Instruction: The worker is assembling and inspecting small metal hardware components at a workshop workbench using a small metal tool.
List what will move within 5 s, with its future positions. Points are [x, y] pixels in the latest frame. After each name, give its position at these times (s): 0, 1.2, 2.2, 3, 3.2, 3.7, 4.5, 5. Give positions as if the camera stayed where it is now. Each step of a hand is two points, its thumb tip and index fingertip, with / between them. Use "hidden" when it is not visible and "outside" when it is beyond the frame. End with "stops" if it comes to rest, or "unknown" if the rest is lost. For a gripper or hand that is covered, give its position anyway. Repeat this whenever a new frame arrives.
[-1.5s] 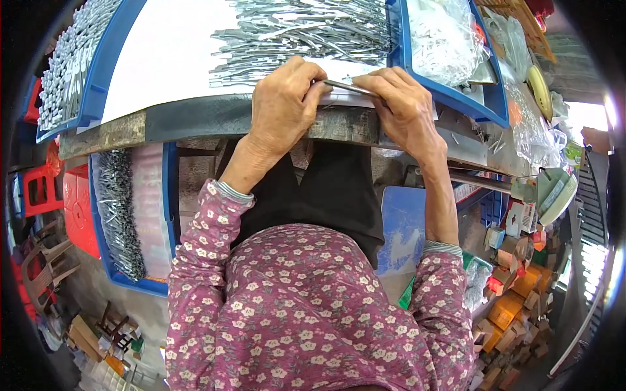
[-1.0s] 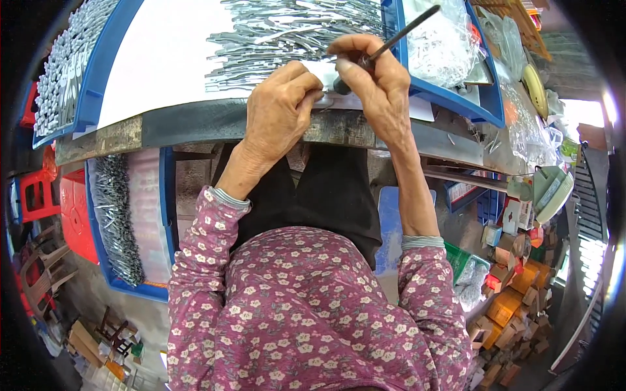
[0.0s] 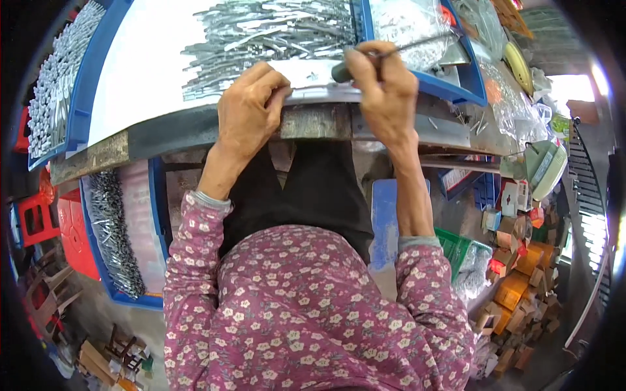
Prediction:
metal hand tool with dark handle: [393, 52] [403, 22] [446, 36] [455, 73] [446, 71] [439, 78] [405, 90] [374, 77]
thin metal strip: [305, 88] [135, 160] [143, 162] hidden hidden hidden hidden hidden
small white plastic insert: hidden hidden hidden hidden hidden [403, 68] [346, 87] [317, 80]
left hand: [289, 87]/[286, 87] [138, 175]/[137, 172] [146, 159]/[142, 158] outside outside outside [238, 53]/[239, 40] [236, 47]/[236, 44]
right hand: [357, 57]/[361, 54] [399, 30]/[399, 24] [413, 32]/[418, 36] [418, 59]/[422, 57] [410, 61]/[415, 59] [393, 77]/[402, 71] [346, 107]/[349, 81] [320, 91]/[324, 78]

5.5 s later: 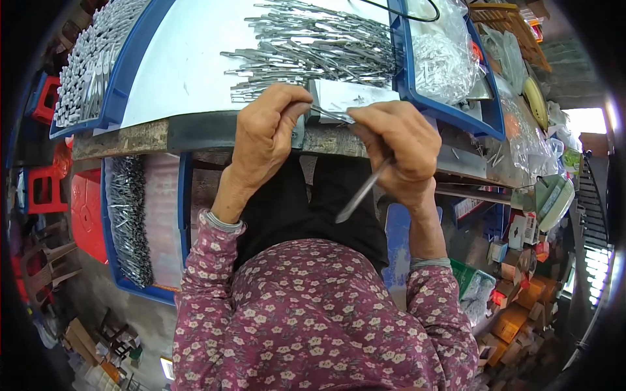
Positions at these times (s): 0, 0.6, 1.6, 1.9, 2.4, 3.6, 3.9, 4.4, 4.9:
metal hand tool with dark handle: [375, 177] [370, 181] [405, 69] [378, 70] [392, 83] [421, 54] [431, 59] [434, 51] [457, 53]
thin metal strip: [323, 110] [335, 126] [337, 106] [332, 106] [333, 109] [228, 115] [155, 163] [171, 164] hidden
left hand: [303, 104]/[306, 97] [321, 118]/[330, 116] [319, 107]/[319, 102] [321, 108]/[322, 104] [321, 107]/[320, 103] [211, 136]/[211, 129] [159, 176]/[158, 173] [176, 171]/[175, 168] [177, 148]/[176, 149]
right hand: [362, 124]/[360, 110] [362, 144]/[355, 133] [358, 65]/[355, 51] [349, 82]/[346, 73] [353, 89]/[362, 83] [427, 68]/[430, 67] [430, 68]/[437, 68] [437, 67]/[444, 68] [448, 70]/[454, 77]

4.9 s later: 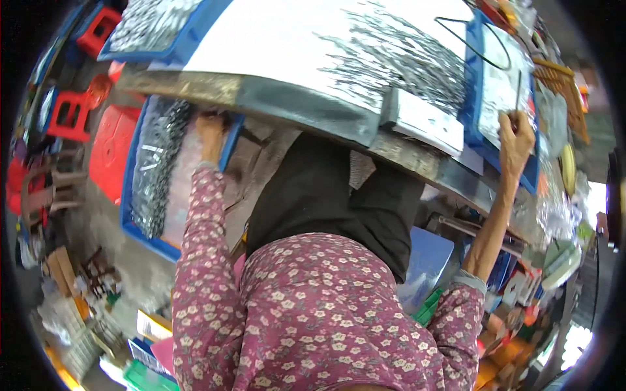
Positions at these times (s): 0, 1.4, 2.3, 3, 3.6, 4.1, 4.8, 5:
metal hand tool with dark handle: [517, 104] [483, 151] [419, 199] [428, 124] [461, 101] [503, 124] [526, 142] [506, 105]
thin metal strip: hidden [355, 74] [406, 145] [407, 121] [404, 114] [411, 118] [426, 126] [427, 120]
small white plastic insert: hidden [444, 125] [409, 148] hidden hidden hidden hidden hidden
left hand: [225, 111]/[224, 112] [339, 70]/[345, 63] [399, 145]/[408, 127] [395, 108]/[395, 103] [394, 111]/[394, 110] [391, 109]/[392, 106] [411, 121]/[416, 119] [406, 117]/[410, 114]
right hand: [506, 116]/[509, 124] [445, 142]/[455, 131] [428, 173]/[427, 157] [441, 124]/[432, 108] [434, 103]/[439, 94] [475, 109]/[474, 107] [512, 134]/[511, 130] [501, 112]/[501, 105]

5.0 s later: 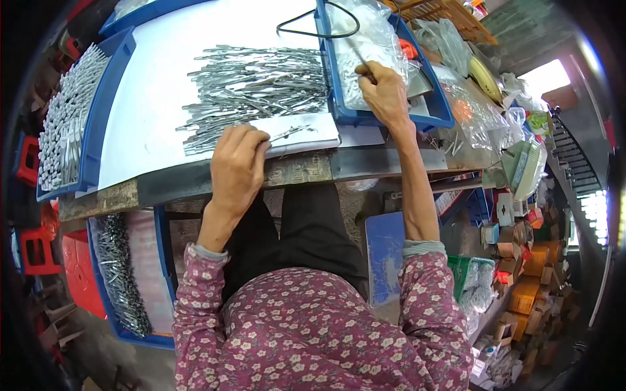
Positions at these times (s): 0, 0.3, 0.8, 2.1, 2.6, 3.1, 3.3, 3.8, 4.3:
metal hand tool with dark handle: [366, 66] [344, 75] [342, 79] [350, 69] [353, 69] [357, 68] [357, 66] [392, 68] [340, 120]
thin metal strip: [281, 136] [182, 182] [132, 227] hidden hidden hidden hidden hidden hidden
left hand: [262, 146]/[261, 141] [174, 196]/[173, 190] [134, 229]/[129, 223] [152, 217]/[143, 217] [149, 209]/[141, 213] [152, 204]/[144, 206] [153, 205]/[144, 206] [130, 218]/[119, 217] [195, 124]/[195, 115]
right hand: [364, 76]/[362, 70] [354, 83]/[347, 77] [358, 85]/[350, 74] [360, 76]/[357, 71] [357, 73]/[356, 67] [358, 74]/[355, 67] [357, 73]/[357, 67] [368, 68]/[369, 67] [311, 143]/[311, 137]

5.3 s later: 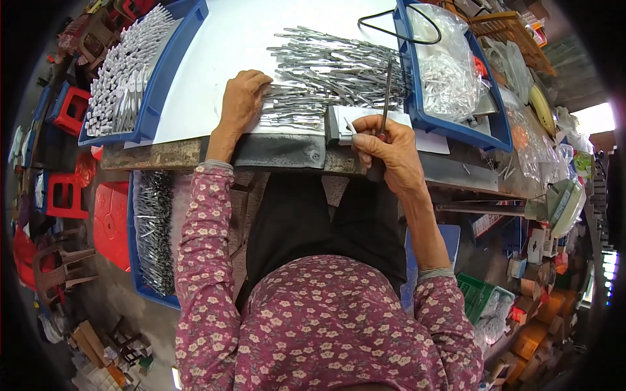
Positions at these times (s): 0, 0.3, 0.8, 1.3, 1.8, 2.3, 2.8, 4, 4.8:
metal hand tool with dark handle: [383, 122] [389, 120] [411, 150] [357, 198] [357, 198] [370, 145] [393, 87] [455, 111] [419, 69]
thin metal strip: [284, 86] [277, 87] [308, 113] [341, 150] [345, 151] [358, 128] [349, 127] [360, 127] [315, 135]
small white plastic insert: [350, 125] [358, 127] [378, 130] [347, 151] [348, 153] hidden hidden hidden hidden
left hand: [268, 87]/[270, 82] [254, 89]/[256, 84] [280, 109]/[286, 104] [330, 135]/[334, 138] [338, 139]/[343, 144] [346, 126]/[349, 124] [340, 128]/[340, 125] [341, 126]/[340, 122] [291, 145]/[292, 141]
right hand: [354, 138]/[354, 129] [359, 135]/[359, 125] [380, 143]/[385, 128] [372, 171]/[362, 157] [371, 173]/[360, 159] [391, 139]/[372, 125] [364, 94]/[360, 87] [430, 105]/[428, 107] [431, 82]/[424, 70]

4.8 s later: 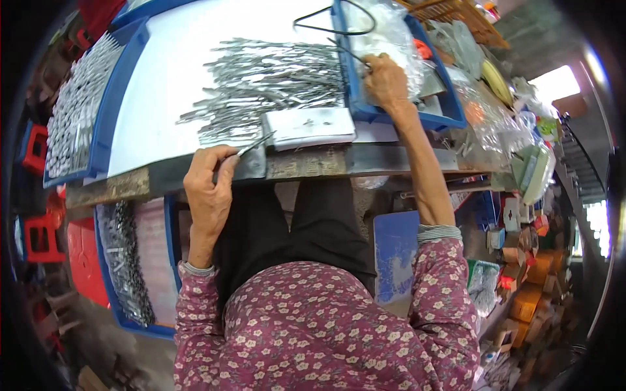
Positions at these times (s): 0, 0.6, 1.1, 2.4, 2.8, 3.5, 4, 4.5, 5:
metal hand tool with dark handle: [360, 61] [376, 64] [411, 66] [411, 77] [413, 78] [415, 83] [396, 102] [360, 110] [349, 129]
thin metal strip: [252, 146] [146, 212] [157, 206] hidden hidden hidden hidden hidden hidden
small white plastic insert: hidden hidden hidden [391, 75] [394, 77] [381, 85] [369, 93] [324, 118] [314, 131]
left hand: [230, 159]/[230, 155] [148, 223]/[144, 218] [161, 208]/[157, 206] [159, 196]/[150, 196] [163, 192]/[151, 194] [166, 192]/[157, 191] [140, 212]/[125, 212] [177, 147]/[175, 143] [198, 106]/[200, 99]
right hand: [374, 72]/[365, 61] [379, 70]/[377, 63] [391, 69]/[393, 65] [387, 79]/[390, 75] [390, 82]/[393, 78] [393, 75]/[394, 78] [367, 100]/[370, 95] [326, 129]/[327, 115] [314, 142]/[311, 128]

